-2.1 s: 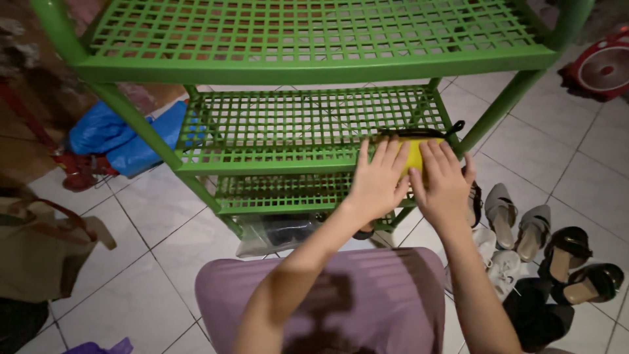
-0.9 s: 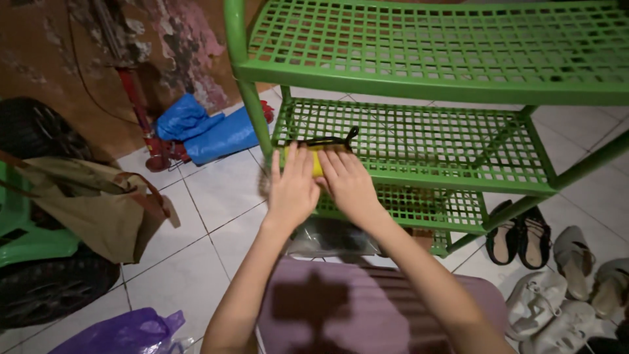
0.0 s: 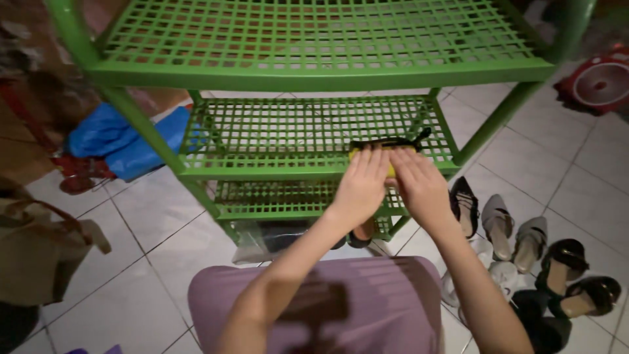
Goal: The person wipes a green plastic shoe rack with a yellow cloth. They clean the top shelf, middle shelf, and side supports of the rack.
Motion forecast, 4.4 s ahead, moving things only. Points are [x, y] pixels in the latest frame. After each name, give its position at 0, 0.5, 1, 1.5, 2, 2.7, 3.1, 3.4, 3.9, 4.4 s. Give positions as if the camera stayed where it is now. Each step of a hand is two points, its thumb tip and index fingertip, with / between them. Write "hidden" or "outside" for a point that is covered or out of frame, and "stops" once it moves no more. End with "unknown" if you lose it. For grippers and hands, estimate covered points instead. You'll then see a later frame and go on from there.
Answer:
yellow cloth with black trim: [387, 158] [416, 157] [374, 159] [293, 160] [243, 161] [243, 161] [308, 162] [356, 163] [408, 159] [409, 134]
left hand: [383, 183]/[388, 153] [410, 179]/[419, 152] [364, 175]/[373, 156] [286, 175]/[290, 157] [236, 174]/[240, 155] [239, 178]/[243, 157] [303, 177]/[308, 158] [351, 180]/[356, 159] [407, 179]/[408, 152] [408, 145]/[403, 137]
right hand: [382, 179]/[390, 153] [410, 177]/[419, 152] [369, 176]/[376, 156] [291, 177]/[295, 157] [241, 177]/[244, 156] [255, 176]/[248, 161] [316, 175]/[309, 161] [360, 178]/[358, 161] [406, 176]/[409, 157] [409, 139]/[409, 121]

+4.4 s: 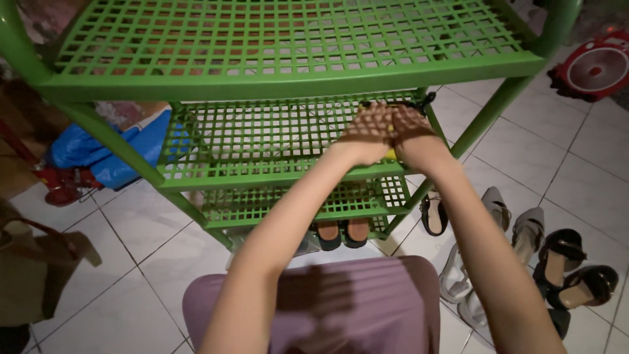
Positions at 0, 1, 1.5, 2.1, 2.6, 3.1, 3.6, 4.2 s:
yellow cloth with black trim: [392, 129] [381, 136] [373, 148] [354, 123] [307, 120] [250, 123] [232, 145] [281, 135]
left hand: [391, 140]/[387, 132] [387, 145]/[380, 128] [379, 159]/[366, 169] [355, 124]/[352, 108] [311, 127]/[302, 107] [255, 125]/[243, 109] [242, 147]/[231, 133] [285, 143]/[279, 120]
right hand: [392, 133]/[392, 115] [382, 146]/[381, 127] [367, 161]/[376, 151] [348, 125]/[350, 108] [303, 125]/[301, 105] [254, 130]/[245, 109] [226, 155]/[233, 132] [288, 148]/[287, 133]

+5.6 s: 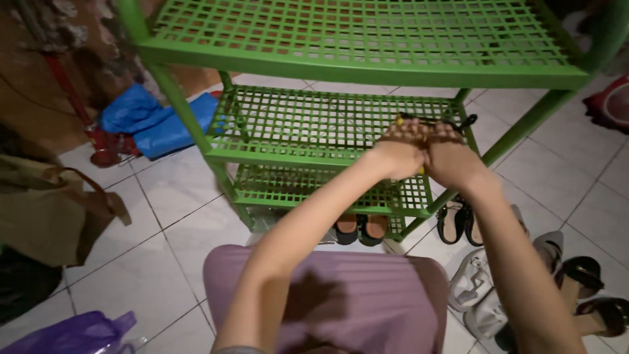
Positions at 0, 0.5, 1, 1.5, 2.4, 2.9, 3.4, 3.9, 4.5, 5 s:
yellow cloth with black trim: [426, 145] [342, 147] [265, 142] [257, 142] [369, 152] [429, 156] [445, 181] [505, 142] [490, 151] [445, 158]
green plastic shoe rack: [344, 116] [344, 116] [344, 116] [344, 116] [344, 116] [344, 116] [344, 116] [343, 112] [349, 100] [339, 88]
left hand: [431, 155]/[420, 161] [341, 153]/[342, 133] [266, 154]/[263, 128] [261, 168]/[255, 137] [364, 167]/[369, 151] [425, 172]/[430, 154] [419, 188]/[426, 160] [343, 170]/[338, 149] [336, 155]/[337, 138] [310, 132]/[305, 120]
right hand: [414, 149]/[430, 147] [340, 158]/[350, 157] [261, 151]/[268, 136] [252, 165]/[259, 137] [379, 166]/[370, 149] [437, 169]/[432, 153] [463, 195]/[461, 176] [516, 163]/[511, 148] [502, 158]/[488, 147] [455, 168]/[459, 150]

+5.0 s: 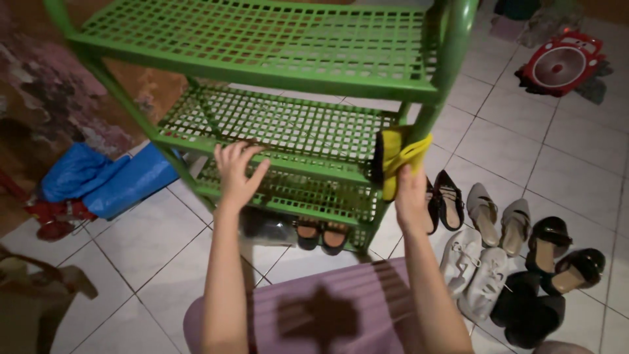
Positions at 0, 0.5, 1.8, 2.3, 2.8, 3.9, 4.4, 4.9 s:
yellow cloth with black trim: [399, 158] [359, 183] [383, 147] [381, 163] [364, 191] [388, 159] [385, 160] [380, 160]
green plastic shoe rack: [282, 118] [261, 126] [258, 133] stops
left hand: [268, 161]/[262, 150] [242, 156]/[235, 145] [395, 148]/[375, 136] [388, 162]/[374, 155] [368, 193]/[351, 177] [391, 182]/[375, 169] [392, 184]/[368, 148] [380, 143]/[369, 135]
right hand: [410, 166]/[410, 148] [363, 194]/[366, 171] [397, 150]/[380, 125] [388, 164]/[372, 150] [371, 198]/[376, 175] [393, 152]/[383, 128] [398, 160]/[404, 147] [385, 178]/[389, 156]

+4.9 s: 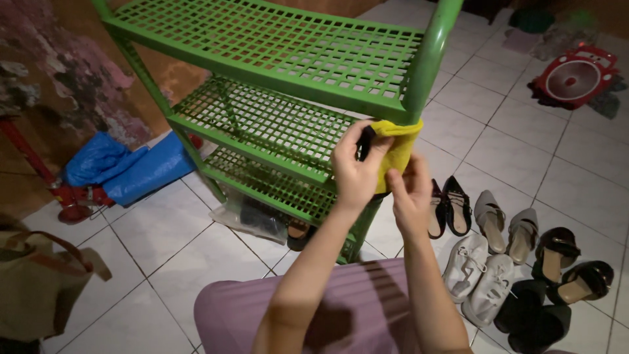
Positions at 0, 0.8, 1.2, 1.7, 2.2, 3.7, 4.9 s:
yellow cloth with black trim: [391, 151] [384, 173] [375, 181] [387, 155] [394, 151] [383, 165] [394, 152]
left hand: [392, 134]/[382, 126] [380, 160]/[388, 139] [375, 174]/[369, 161] [385, 152]/[373, 135] [397, 139]/[385, 132] [395, 162]/[381, 145] [385, 132]/[376, 134]
right hand: [394, 170]/[399, 150] [365, 197]/[383, 176] [371, 199]/[377, 178] [384, 176]/[403, 143] [412, 133]/[410, 121] [396, 153]/[409, 142] [407, 136]/[420, 122]

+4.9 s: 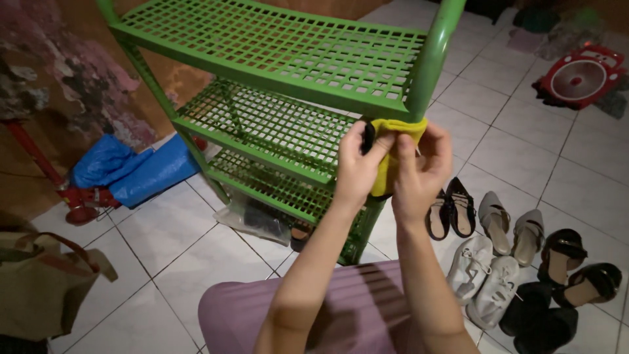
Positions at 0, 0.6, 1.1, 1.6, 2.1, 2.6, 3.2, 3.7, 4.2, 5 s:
yellow cloth with black trim: [392, 151] [404, 142] [392, 152] [386, 164] [378, 188] [379, 192] [387, 188] [372, 187] [326, 195] [313, 191]
left hand: [383, 132]/[375, 134] [414, 139]/[399, 136] [400, 134]/[391, 130] [386, 147]/[383, 142] [373, 189]/[370, 177] [372, 198]/[369, 179] [326, 179]/[281, 166] [331, 174]/[286, 154] [298, 171]/[271, 140] [269, 162]/[254, 133]
right hand: [405, 136]/[418, 122] [422, 135]/[410, 134] [405, 135]/[412, 115] [392, 155]/[404, 136] [381, 188]/[391, 169] [378, 198]/[393, 179] [404, 184]/[398, 182] [381, 189]/[377, 178] [328, 204]/[331, 186] [328, 197]/[322, 187]

